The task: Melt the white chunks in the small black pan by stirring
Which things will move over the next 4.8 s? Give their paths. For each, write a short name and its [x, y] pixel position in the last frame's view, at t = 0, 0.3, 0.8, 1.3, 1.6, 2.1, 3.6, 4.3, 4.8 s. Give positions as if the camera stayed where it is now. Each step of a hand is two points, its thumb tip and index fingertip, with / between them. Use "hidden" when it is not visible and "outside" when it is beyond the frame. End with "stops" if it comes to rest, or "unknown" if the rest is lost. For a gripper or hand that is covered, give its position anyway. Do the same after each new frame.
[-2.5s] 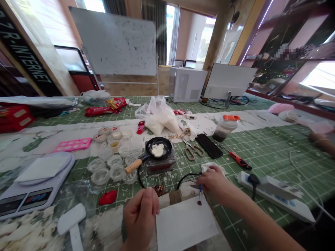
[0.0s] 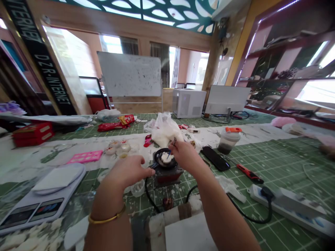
left hand: [153, 170]/[144, 166] [150, 169]/[145, 176] [146, 174]/[140, 177] [145, 173]/[141, 176] [144, 173]/[141, 176] [143, 174]/[141, 176] stops

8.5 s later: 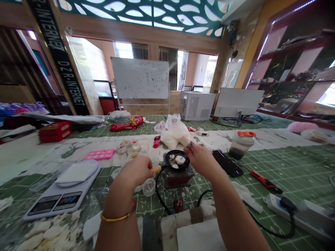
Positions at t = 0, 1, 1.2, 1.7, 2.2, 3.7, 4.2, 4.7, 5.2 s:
small metal spoon with blue handle: [185, 155] [183, 158] [185, 156] [178, 156] [183, 158] [184, 156] [185, 155] [181, 157] [186, 157]

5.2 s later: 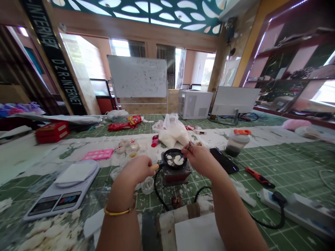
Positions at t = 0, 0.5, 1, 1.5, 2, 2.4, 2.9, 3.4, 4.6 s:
small metal spoon with blue handle: [183, 155] [176, 157] [177, 154] [183, 154] [179, 157] [177, 157] [178, 158] [177, 154] [180, 152]

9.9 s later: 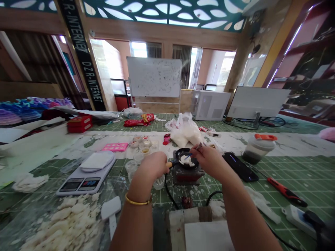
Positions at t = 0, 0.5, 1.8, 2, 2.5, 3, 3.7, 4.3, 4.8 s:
small metal spoon with blue handle: [189, 155] [197, 154] [191, 157] [194, 155] [189, 154] [192, 156] [189, 157] [189, 155] [193, 155]
white chunks: [186, 161] [189, 160] [188, 158] [192, 156] [187, 157] [189, 158] [185, 159] [185, 158] [189, 156]

